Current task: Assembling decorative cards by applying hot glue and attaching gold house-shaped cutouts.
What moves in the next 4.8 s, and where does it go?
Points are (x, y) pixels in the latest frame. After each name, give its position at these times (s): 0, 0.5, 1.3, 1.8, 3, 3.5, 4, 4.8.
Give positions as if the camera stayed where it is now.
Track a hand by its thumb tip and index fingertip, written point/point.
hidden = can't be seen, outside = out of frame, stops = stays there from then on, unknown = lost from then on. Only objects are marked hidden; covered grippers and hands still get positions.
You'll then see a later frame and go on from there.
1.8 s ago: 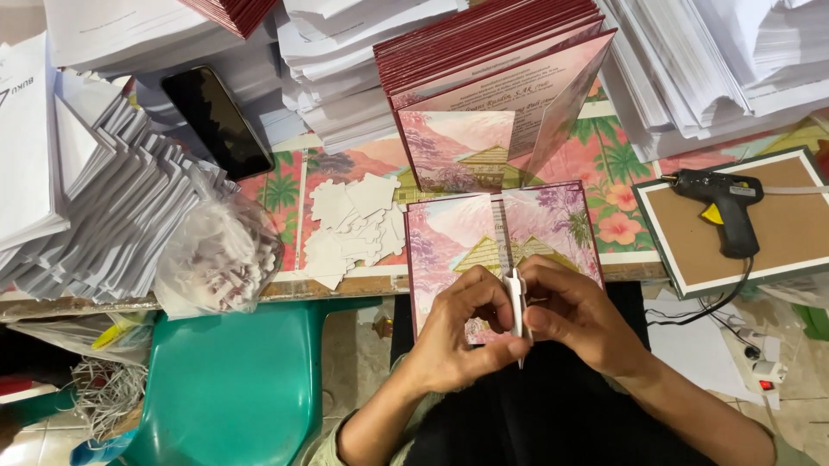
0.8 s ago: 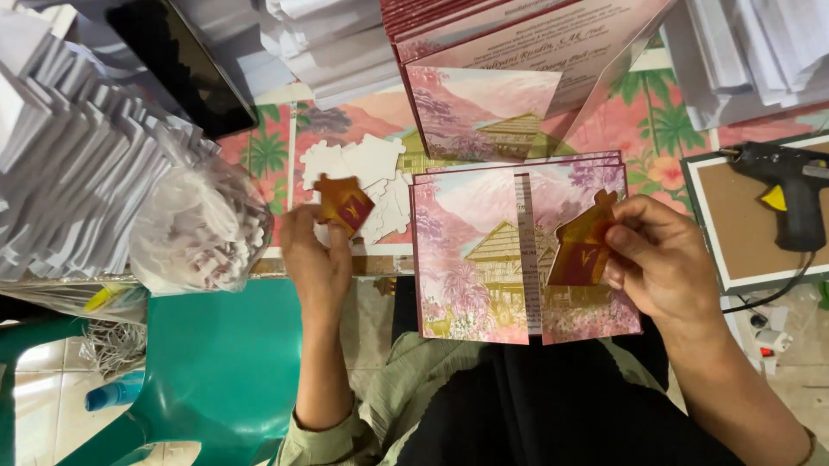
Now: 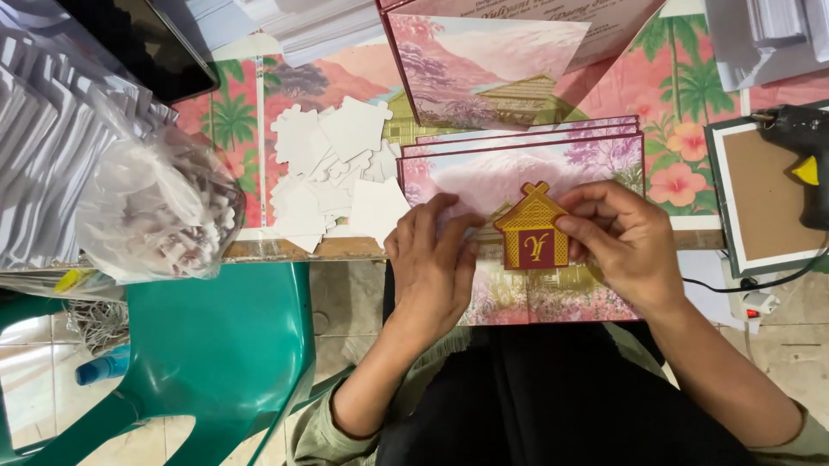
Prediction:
black hot glue gun: (806, 145) (806, 145) (806, 145) (806, 145) (821, 141) (596, 206) (554, 186) (773, 152)
pink gatefold card: (505, 65) (505, 65) (505, 65) outside (521, 235) (513, 238) (511, 236) (525, 241)
gold house-shaped cutout: (378, 210) (378, 210) (378, 210) (378, 210) (378, 210) (378, 210) (378, 210) (363, 195)
left hand: (472, 246)/(479, 222) (506, 251)/(484, 216) (504, 251)/(496, 220) (416, 236)/(398, 207) (536, 328)/(537, 301) (520, 324)/(527, 312) (519, 321)/(525, 309) (379, 237)/(374, 206)
right hand: (559, 223)/(562, 208) (548, 224)/(548, 210) (579, 118)/(649, 70) outside (804, 165)/outside (630, 226)/(638, 192) (568, 199)/(595, 171) (774, 194)/(782, 198)

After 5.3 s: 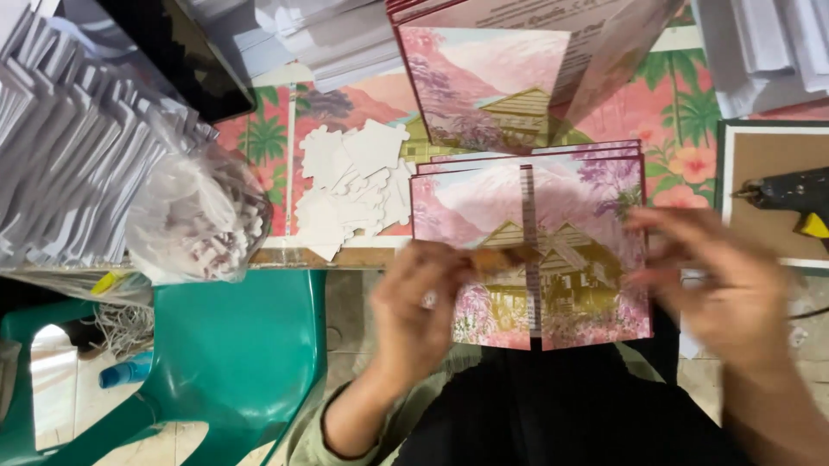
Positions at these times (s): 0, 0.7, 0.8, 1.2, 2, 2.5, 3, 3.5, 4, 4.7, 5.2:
black hot glue gun: (798, 194) (798, 194) (798, 194) (798, 194) (798, 194) (798, 194) (812, 190) (827, 185) (636, 216) (566, 199) (746, 158)
pink gatefold card: (530, 252) (521, 238) (519, 239) (522, 240) (531, 246) (531, 246) (531, 246) hidden hidden hidden hidden
pink gatefold card: (525, 80) (525, 80) (525, 80) (525, 80) (534, 41) (549, 42) (544, 127) (537, 235) (534, 234) (531, 236) (538, 239)
gold house-shaped cutout: (499, 260) (523, 237) (519, 239) (519, 243) (520, 253) (520, 253) (520, 253) hidden hidden hidden hidden
left hand: (451, 266)/(464, 262) (493, 246)/(492, 241) (502, 251)/(489, 257) (502, 258)/(485, 268) (436, 67)/(376, 23) (415, 110)/(347, 53) (367, 176)/(362, 145) (540, 320)/(549, 283) (532, 317)/(543, 299) (529, 313)/(543, 298) (430, 203)/(418, 200)
right hand: (651, 255)/(650, 212) (548, 258)/(545, 221) (547, 257)/(545, 219) (542, 255)/(532, 221) (601, 48)/(595, 21) (619, 42)/(655, 46) unknown

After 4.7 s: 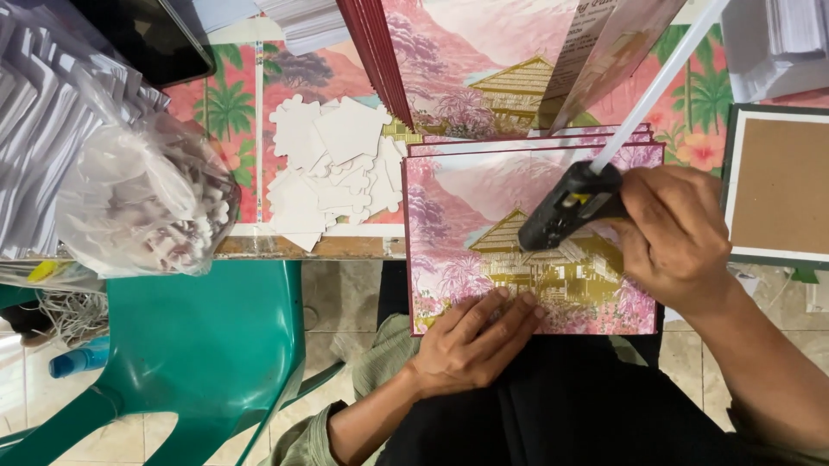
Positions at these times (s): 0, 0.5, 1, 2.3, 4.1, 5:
black hot glue gun: (574, 203) (754, 157) (806, 190) (806, 190) hidden outside
pink gatefold card: (531, 241) (533, 239) (533, 239) (533, 239) (537, 317) hidden
pink gatefold card: (518, 67) (518, 67) (518, 67) (518, 67) (637, 146) (531, 241)
gold house-shaped cutout: (350, 129) (350, 129) (360, 115) (534, 244) hidden hidden
left hand: (528, 325)/(543, 310) (418, 200)/(404, 196) (339, 128)/(338, 125) (505, 241)/(486, 246) (464, 239)/(455, 221) (518, 329)/(538, 310)
right hand: (624, 189)/(622, 176) (748, 202)/(776, 186) (747, 219)/(764, 197) (552, 245)/(556, 222) outside (812, 216)/outside

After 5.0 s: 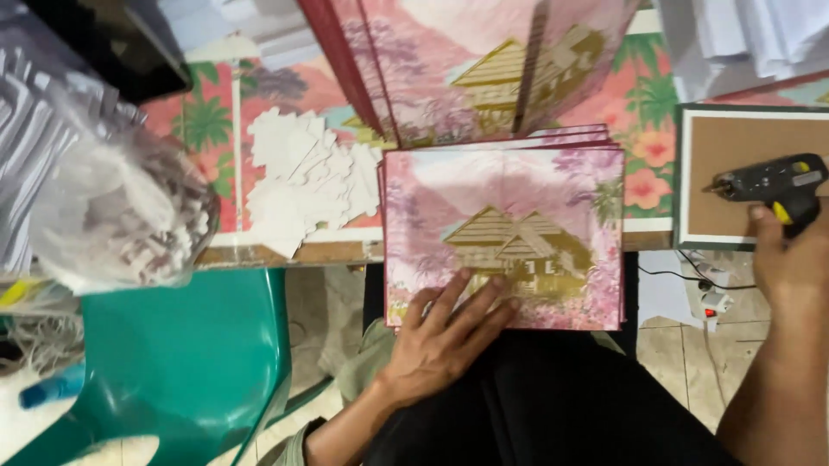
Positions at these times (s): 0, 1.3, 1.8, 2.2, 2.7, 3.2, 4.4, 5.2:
black hot glue gun: (777, 185) (540, 183) (743, 167) (743, 167) (743, 167) (743, 167) (743, 167) (784, 175)
pink gatefold card: (499, 71) (499, 71) (499, 71) (499, 71) (499, 71) (499, 71) (552, 34) (523, 251)
gold house-shaped cutout: hidden hidden hidden (251, 123) (566, 225) (508, 246) (507, 245) hidden
left hand: (494, 323)/(513, 303) (489, 326)/(517, 311) (314, 156)/(273, 139) (229, 137)/(236, 137) (469, 250)/(473, 229) (481, 248)/(466, 251) (479, 244)/(485, 224) (510, 341)/(512, 305)
right hand: (761, 208)/(806, 199) (604, 170)/(592, 162) unknown

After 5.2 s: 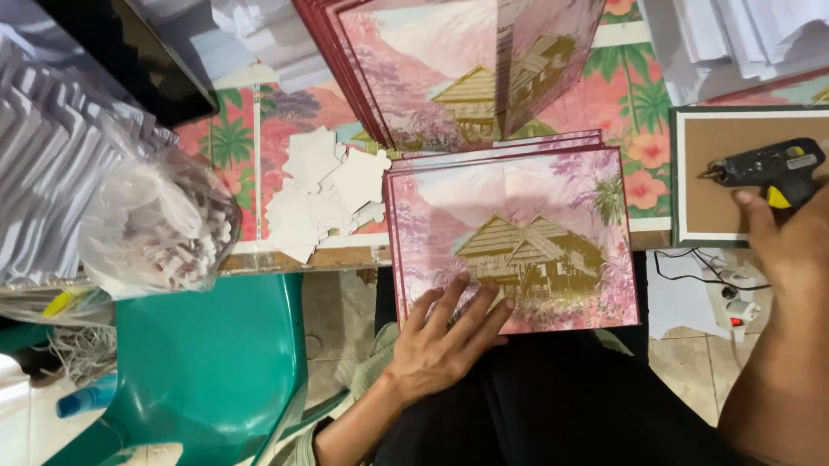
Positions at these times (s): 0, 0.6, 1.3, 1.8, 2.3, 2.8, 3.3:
black hot glue gun: (775, 170) (552, 205) (535, 206) (684, 139) (732, 169) (752, 165) (752, 165)
gold house-shaped cutout: (356, 179) (356, 179) (356, 179) (360, 167) (420, 207) (540, 230) (516, 236)
left hand: (509, 335)/(509, 300) (507, 330)/(506, 297) (509, 328)/(506, 295) (376, 220)/(367, 187) (393, 233)/(392, 223) (473, 238)/(476, 229) (492, 243)/(475, 254)
right hand: (749, 191)/(810, 177) (591, 230)/(613, 190) (590, 198)/(587, 191) (698, 184)/(718, 169) (701, 208)/(704, 169) (561, 238)/(563, 211) (537, 241)/(536, 213)

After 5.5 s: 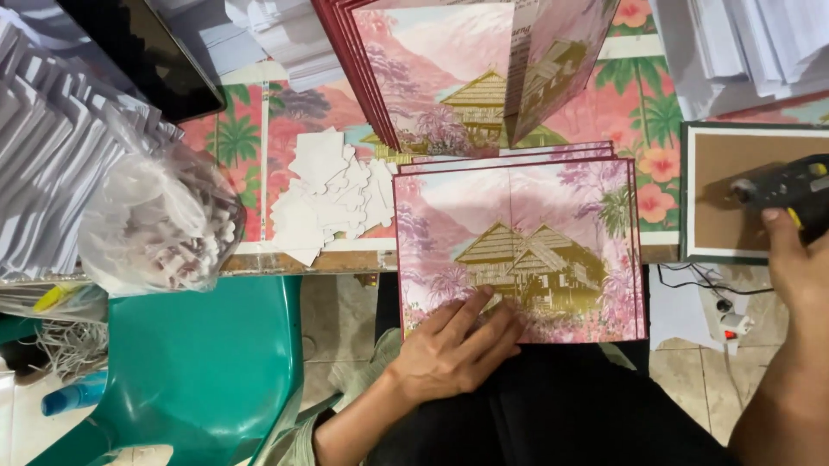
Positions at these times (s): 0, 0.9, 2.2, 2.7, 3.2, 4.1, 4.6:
black hot glue gun: (790, 189) (548, 216) (751, 198) stops
gold house-shaped cutout: hidden hidden hidden hidden hidden (528, 250) (511, 254)
left hand: (523, 346)/(520, 321) (515, 334)/(513, 322) (322, 192)/(312, 166) (317, 197)/(310, 184) (274, 151)/(281, 152) (475, 252)/(479, 246) (496, 260)/(468, 270)
right hand: (776, 210)/(801, 199) (581, 210)/(589, 193) unknown

